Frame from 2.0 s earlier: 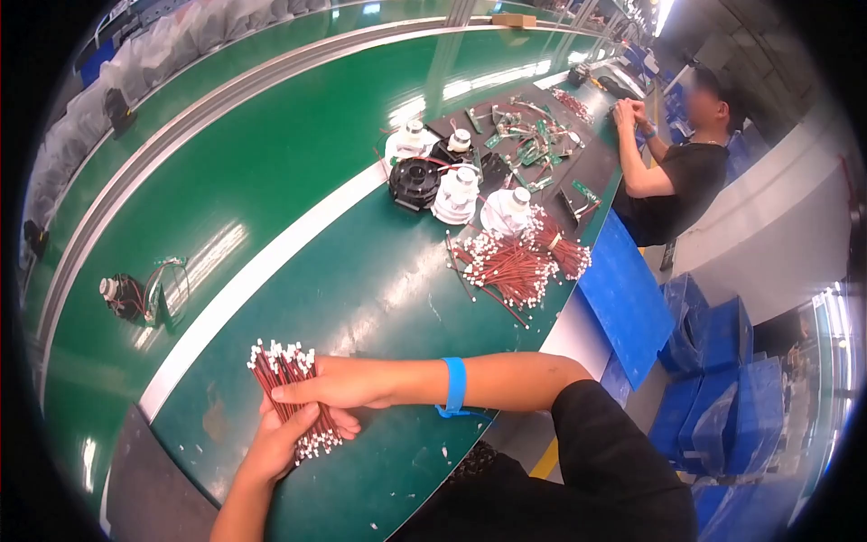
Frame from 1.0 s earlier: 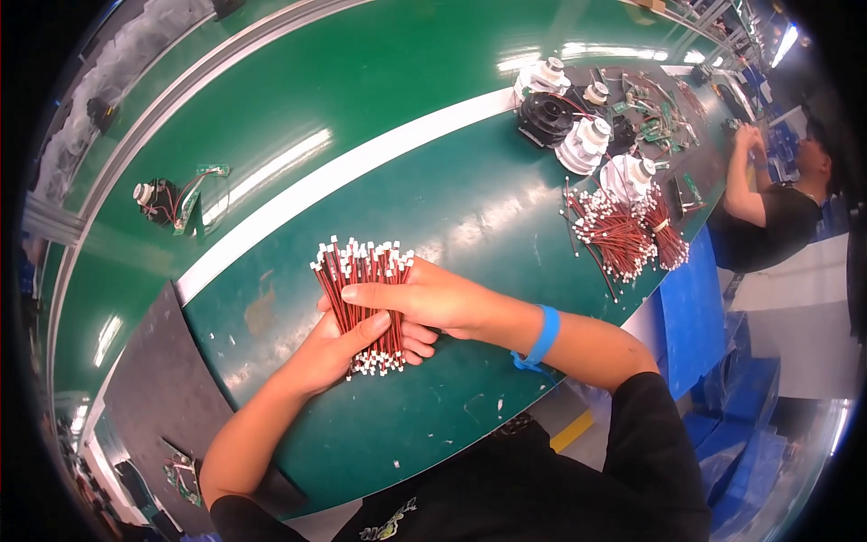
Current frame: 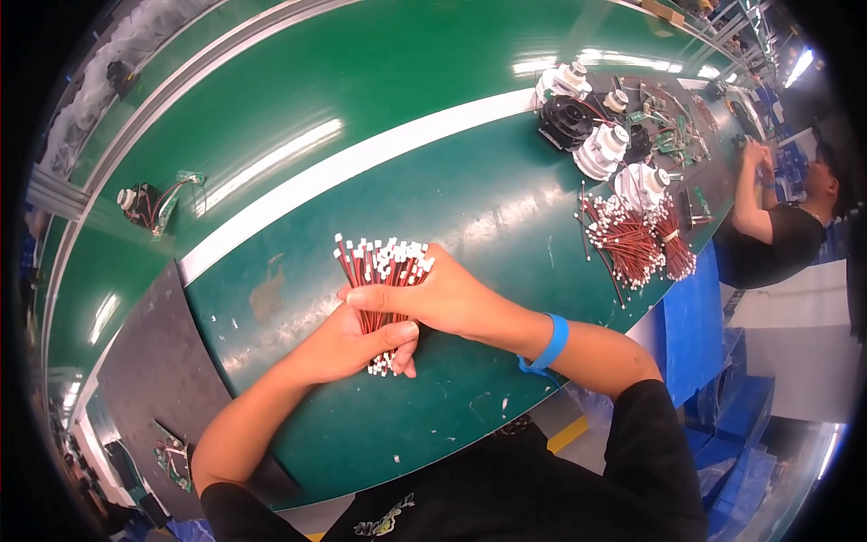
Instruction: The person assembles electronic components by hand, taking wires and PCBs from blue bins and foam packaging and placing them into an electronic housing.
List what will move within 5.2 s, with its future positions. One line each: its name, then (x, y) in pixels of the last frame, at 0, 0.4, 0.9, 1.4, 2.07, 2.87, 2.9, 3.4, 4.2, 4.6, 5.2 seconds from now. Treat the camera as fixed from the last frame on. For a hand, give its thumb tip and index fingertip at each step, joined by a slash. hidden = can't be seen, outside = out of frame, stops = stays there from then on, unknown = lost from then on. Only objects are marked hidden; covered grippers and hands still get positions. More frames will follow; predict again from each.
left hand: (416, 327)/(416, 337) (399, 296)/(418, 323) (383, 285)/(418, 320) (393, 293)/(426, 320) (416, 330)/(423, 335) (388, 297)/(391, 320) (387, 297)/(391, 319) unknown
right hand: (360, 296)/(352, 292) (367, 272)/(351, 287) (370, 259)/(352, 280) (380, 251)/(356, 266) (369, 275)/(356, 287) (359, 281)/(348, 280) (359, 280)/(348, 279) (373, 254)/(354, 238) (368, 253)/(351, 259) (371, 265)/(351, 262) (368, 274)/(359, 271)

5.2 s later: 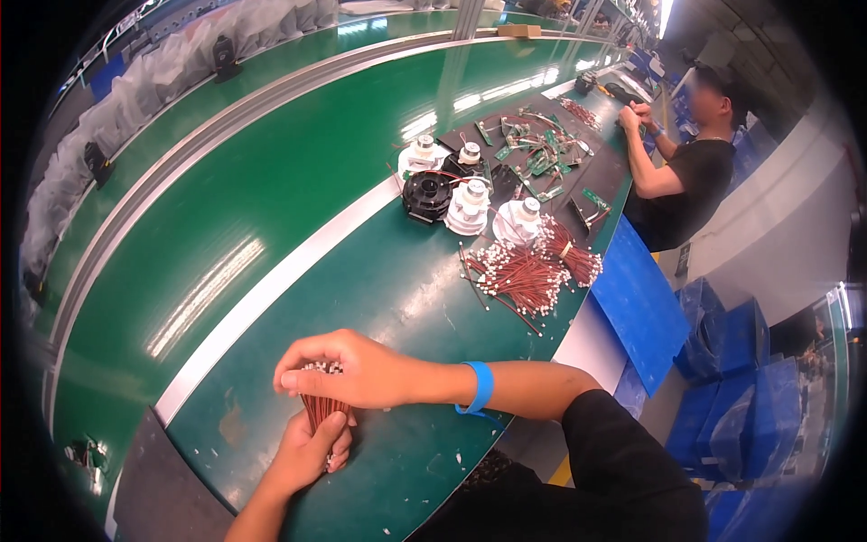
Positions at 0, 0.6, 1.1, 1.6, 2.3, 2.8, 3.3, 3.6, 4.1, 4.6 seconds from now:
bundle of red and black wires with white connectors: (325, 413) (326, 420) (324, 420) (327, 428) (335, 436) (327, 425) (323, 424) (323, 428) (338, 429) (352, 427)
left hand: (337, 414)/(349, 428) (344, 420)/(353, 431) (342, 421)/(350, 432) (337, 447)/(348, 434) (358, 473)/(349, 467) (353, 443)/(337, 448) (352, 441)/(341, 442) (352, 436)/(339, 442) (365, 447)/(353, 447) (378, 467)/(374, 450)
right hand: (290, 390)/(286, 389) (291, 397)/(297, 395) (294, 399)/(284, 388) (296, 412)/(303, 405) (298, 419)/(308, 412) (296, 397)/(295, 401) (294, 403)/(266, 378) (293, 410)/(276, 395) (296, 384)/(328, 411) (315, 340)/(356, 391)

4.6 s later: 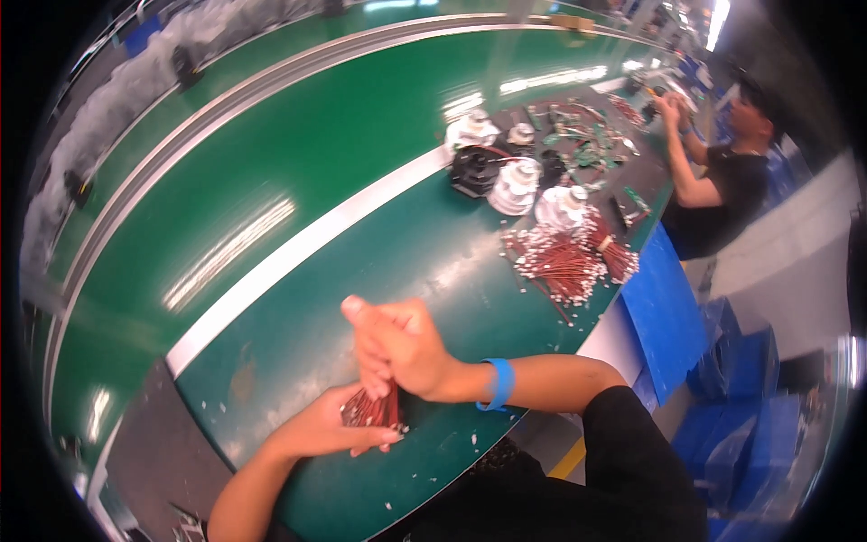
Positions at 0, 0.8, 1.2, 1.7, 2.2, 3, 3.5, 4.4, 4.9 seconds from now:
bundle of red and black wires with white connectors: (378, 394) (384, 401) (389, 411) (374, 407) (361, 398) (383, 408) (363, 390) (379, 410) (369, 393)
left hand: (396, 439)/(394, 420) (335, 391)/(414, 403) (280, 408)/(416, 417) (379, 453)/(384, 448) (385, 420)/(361, 428) (406, 437)/(396, 448) (385, 417)/(362, 428) (400, 445)/(391, 453) (390, 427)/(376, 440)
right hand: (355, 300)/(390, 358) (385, 282)/(413, 342) (364, 295)/(400, 351) (348, 321)/(385, 374) (339, 332)/(330, 363) (341, 339)/(387, 393) (340, 332)/(351, 367) (333, 338)/(379, 397) (331, 335)/(323, 350)

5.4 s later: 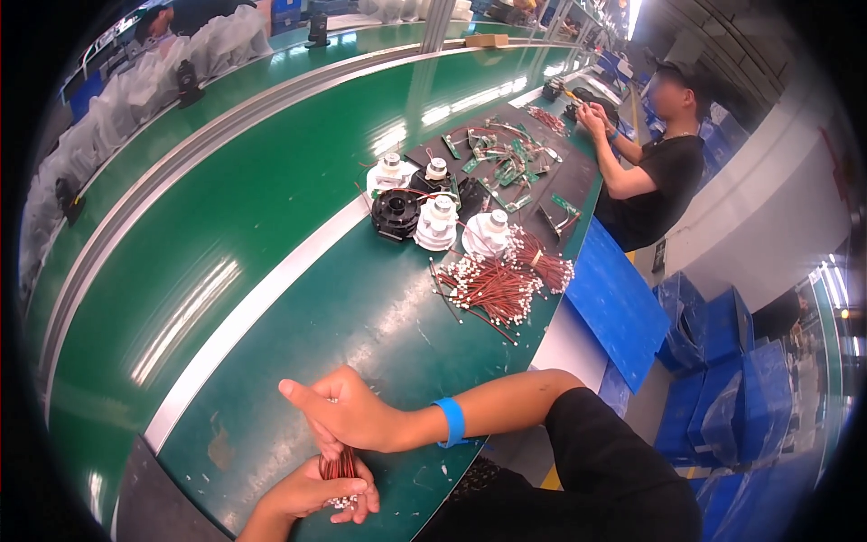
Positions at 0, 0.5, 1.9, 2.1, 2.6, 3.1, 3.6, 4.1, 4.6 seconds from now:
left hand: (363, 481)/(365, 491) (364, 476)/(350, 491) (352, 467)/(338, 492) (364, 472)/(355, 493) (348, 459)/(341, 484) (365, 479)/(374, 488) (354, 470)/(359, 485) (363, 480)/(377, 481) (354, 469)/(337, 487)
right hand: (286, 385)/(336, 439) (286, 397)/(327, 439) (288, 404)/(321, 445) (297, 384)/(347, 435) (283, 380)/(325, 425) (293, 383)/(344, 435) (292, 383)/(290, 413) (290, 383)/(334, 433) (288, 388)/(319, 426)

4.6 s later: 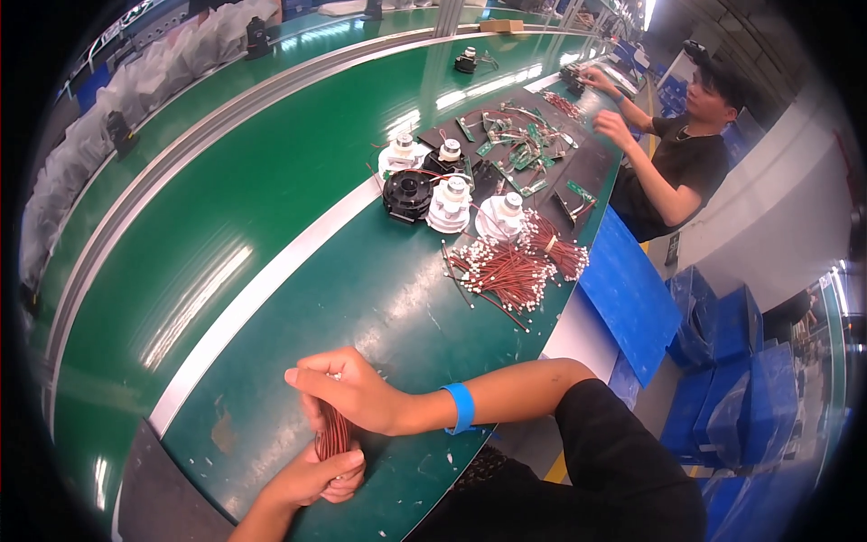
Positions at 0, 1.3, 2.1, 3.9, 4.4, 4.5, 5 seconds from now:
bundle of red and black wires with white connectors: (332, 432) (350, 439) (343, 436) (339, 427) (345, 440) (347, 440) (337, 432)
left hand: (358, 455)/(340, 473) (361, 460)/(382, 463) (352, 462)/(358, 470) (356, 449)/(354, 471) (364, 464)/(370, 467) (369, 466)/(373, 468) (347, 454)/(352, 466)
right hand: (293, 371)/(323, 411) (298, 353)/(347, 390) (308, 355)/(351, 397) (285, 352)/(313, 397) (301, 348)/(336, 400) (301, 351)/(344, 402) (292, 351)/(319, 401)

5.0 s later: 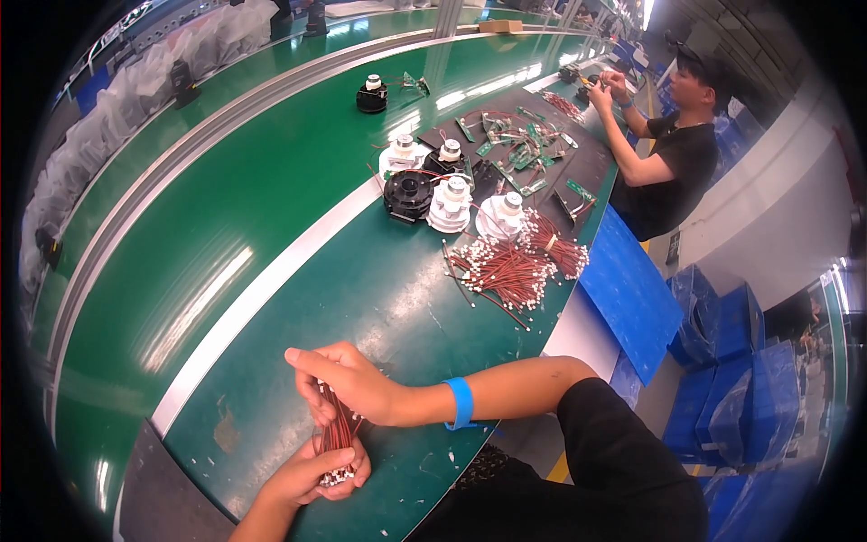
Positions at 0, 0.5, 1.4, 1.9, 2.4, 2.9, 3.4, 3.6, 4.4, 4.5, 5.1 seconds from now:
bundle of red and black wires with white connectors: (337, 431) (322, 426) (326, 431) (334, 439) (333, 432) (331, 429) (344, 438) (354, 440) (346, 431) (343, 430) (334, 424)
left hand: (348, 452)/(353, 464) (327, 439)/(337, 453) (343, 441)/(346, 463) (351, 462)/(361, 466) (354, 462)/(353, 469) (361, 452)/(354, 463) (359, 468)/(364, 471) (351, 478)/(377, 460) (350, 470)/(372, 462) (355, 469)/(367, 465) (352, 464)/(343, 473)
right hand: (293, 350)/(320, 399) (277, 357)/(306, 407) (284, 380)/(312, 394) (287, 382)/(318, 407) (295, 370)/(319, 399) (280, 376)/(302, 408) (292, 359)/(336, 412) (296, 355)/(345, 409) (303, 341)/(340, 386) (300, 345)/(333, 388) (296, 354)/(317, 392)

